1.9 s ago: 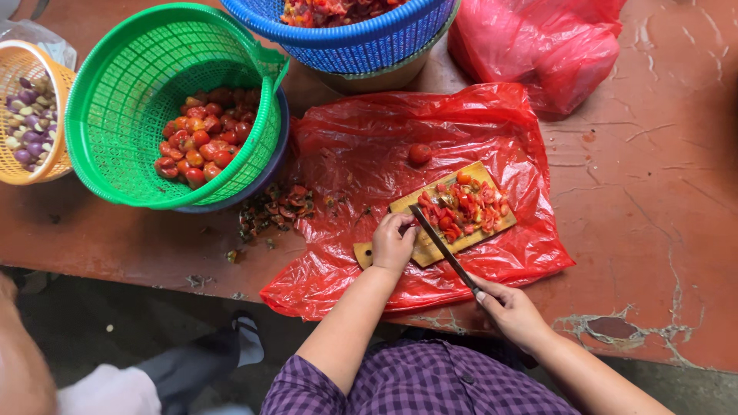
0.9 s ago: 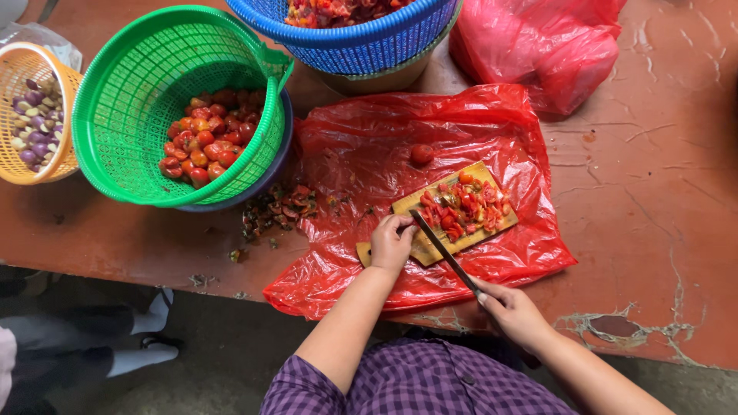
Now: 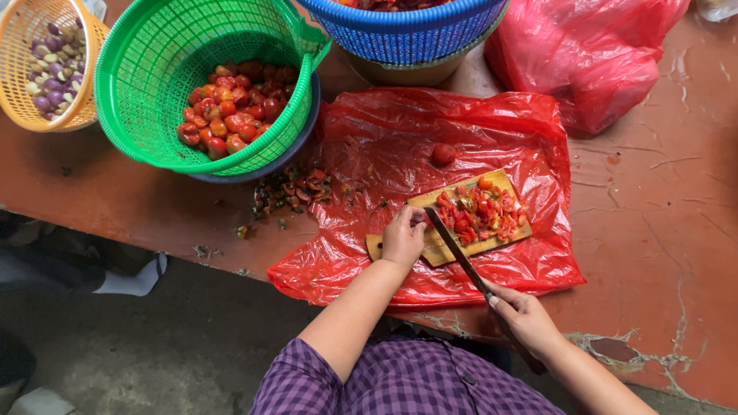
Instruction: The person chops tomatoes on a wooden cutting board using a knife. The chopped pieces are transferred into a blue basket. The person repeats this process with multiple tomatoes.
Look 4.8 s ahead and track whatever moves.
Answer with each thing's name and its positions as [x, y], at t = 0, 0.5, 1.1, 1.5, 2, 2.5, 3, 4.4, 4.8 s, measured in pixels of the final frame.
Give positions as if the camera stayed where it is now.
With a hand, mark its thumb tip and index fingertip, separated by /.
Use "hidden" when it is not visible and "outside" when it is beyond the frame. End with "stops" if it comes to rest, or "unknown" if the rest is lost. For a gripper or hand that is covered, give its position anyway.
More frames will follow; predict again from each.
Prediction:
long kitchen knife: [470, 272] [479, 286] [470, 287] [484, 285] [490, 281] [495, 240] outside [506, 228] [504, 252]
wooden cutting board: [464, 219] [464, 219] [464, 219] [464, 219] [462, 228] [438, 188] outside [453, 218] [452, 218]
pile of chopped tomato: [480, 213] [480, 213] [480, 213] [480, 213] [482, 215] [463, 163] outside outside outside
left hand: [423, 223]/[421, 214] [422, 222]/[418, 213] [392, 254]/[384, 220] [399, 261]/[393, 231] [403, 266]/[396, 242] [376, 265]/[360, 232] [298, 78]/[260, 50] [404, 258]/[395, 230] [417, 206]/[415, 181]
right hand: [491, 301]/[480, 280] [502, 310]/[486, 290] [491, 316]/[481, 296] [506, 316]/[497, 297] [519, 319]/[513, 311] [559, 285]/[544, 259] [478, 29]/[460, 10] [534, 261]/[531, 244] [534, 285]/[531, 269]

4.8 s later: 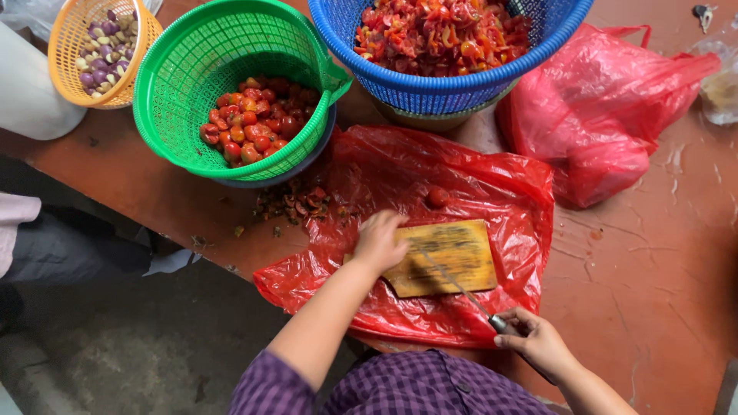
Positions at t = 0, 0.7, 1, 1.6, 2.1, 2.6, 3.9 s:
long kitchen knife: [475, 302] [477, 283] [455, 291] [444, 274] [448, 278] [481, 287] [475, 287]
small red tomato: [437, 197] [416, 225] [409, 241] [404, 244] [405, 244] [424, 258] [431, 260]
left hand: [401, 241]/[403, 217] [423, 234]/[416, 218] [414, 252]/[402, 235] [412, 253]/[400, 241] [416, 251]/[402, 239] [432, 268]/[421, 253] [438, 272]/[427, 252]
right hand: [497, 341]/[497, 324] [500, 311]/[495, 309] [477, 313]/[474, 315] [464, 295]/[465, 298] [473, 303]/[474, 307] [504, 311]/[501, 313] [494, 313]/[492, 312]

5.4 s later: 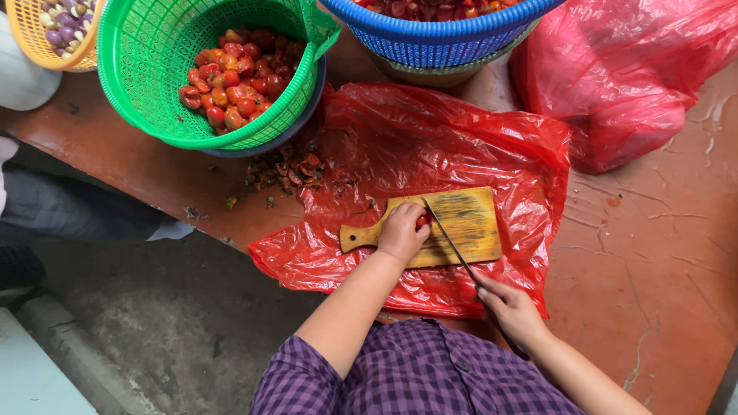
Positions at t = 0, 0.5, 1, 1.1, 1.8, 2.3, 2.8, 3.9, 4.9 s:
long kitchen knife: [461, 259] [467, 269] [459, 257] [450, 245] [463, 267] [458, 263] [460, 267] [461, 271] [451, 260]
right hand: [480, 293]/[472, 271] [491, 308]/[482, 286] [476, 282]/[467, 263] [466, 268]/[457, 250] [486, 299]/[475, 277] [479, 295]/[468, 274] [484, 298]/[474, 277] [484, 305]/[474, 284] [471, 292]/[463, 270]

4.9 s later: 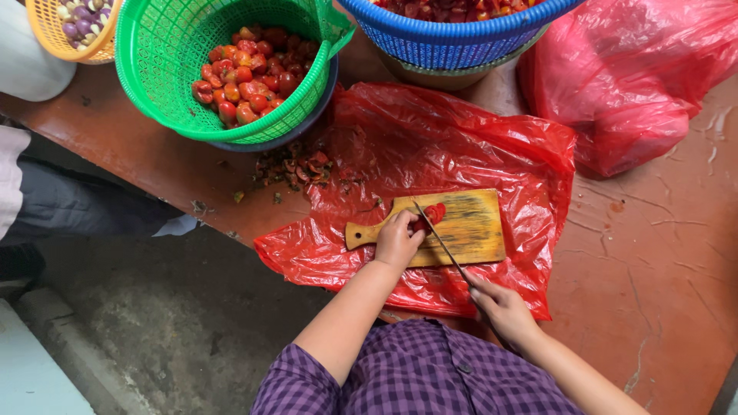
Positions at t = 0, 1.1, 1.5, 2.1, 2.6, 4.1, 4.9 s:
long kitchen knife: [454, 262] [442, 250] [466, 278] [455, 267] [456, 269] [451, 262] [461, 272]
right hand: [474, 295]/[466, 273] [458, 277]/[449, 259] [492, 316]/[481, 293] [476, 299]/[466, 277] [478, 302]/[468, 278] [469, 291]/[462, 271] [485, 307]/[476, 285]

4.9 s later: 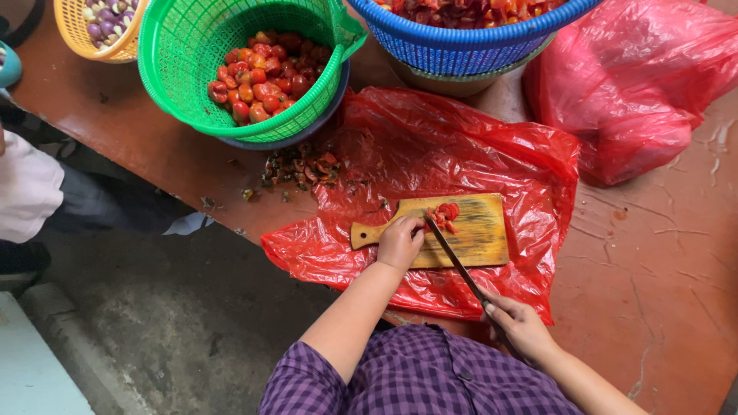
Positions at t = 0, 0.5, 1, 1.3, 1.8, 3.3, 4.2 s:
long kitchen knife: [465, 274] [463, 278] [463, 277] [449, 261] [494, 279] [470, 275] [520, 258]
small red tomato: [439, 217] [439, 218] [440, 218] [440, 220] [438, 219] [447, 222] [490, 181]
left hand: [421, 229]/[420, 222] [422, 229]/[418, 225] [419, 231]/[417, 226] [420, 233]/[419, 230] [426, 238]/[421, 214] [448, 236]/[449, 205] [488, 195]/[489, 158]
right hand: [489, 309]/[479, 288] [486, 311]/[475, 292] [487, 311]/[477, 291] [463, 282]/[455, 266] [513, 311]/[504, 290] [486, 293]/[476, 273] [545, 282]/[525, 254]

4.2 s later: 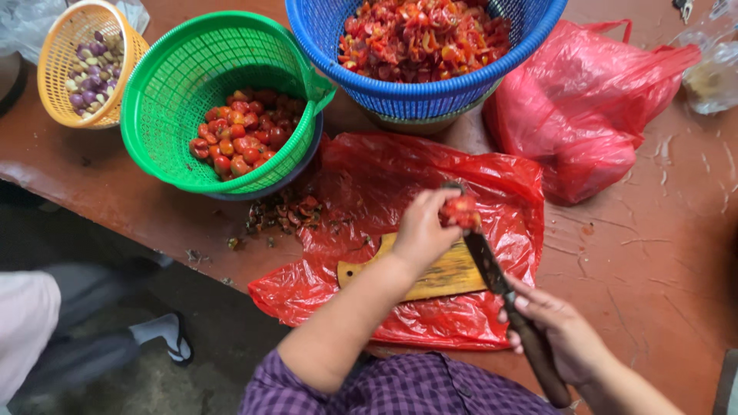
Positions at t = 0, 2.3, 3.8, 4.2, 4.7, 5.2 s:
long kitchen knife: [497, 281] [446, 246] [434, 271] [450, 293] [441, 287] [457, 307]
small red tomato: hidden [227, 119] [408, 254] stops
left hand: [460, 225]/[456, 192] [219, 128]/[231, 107] [414, 259]/[404, 249] [414, 260]/[403, 249] [410, 263]/[402, 252] [409, 257]/[398, 248]
right hand: [521, 302]/[502, 277] [463, 262]/[459, 258] [444, 288]/[439, 276] [473, 323]/[465, 313] [456, 309]/[448, 298] [478, 335]/[470, 323]

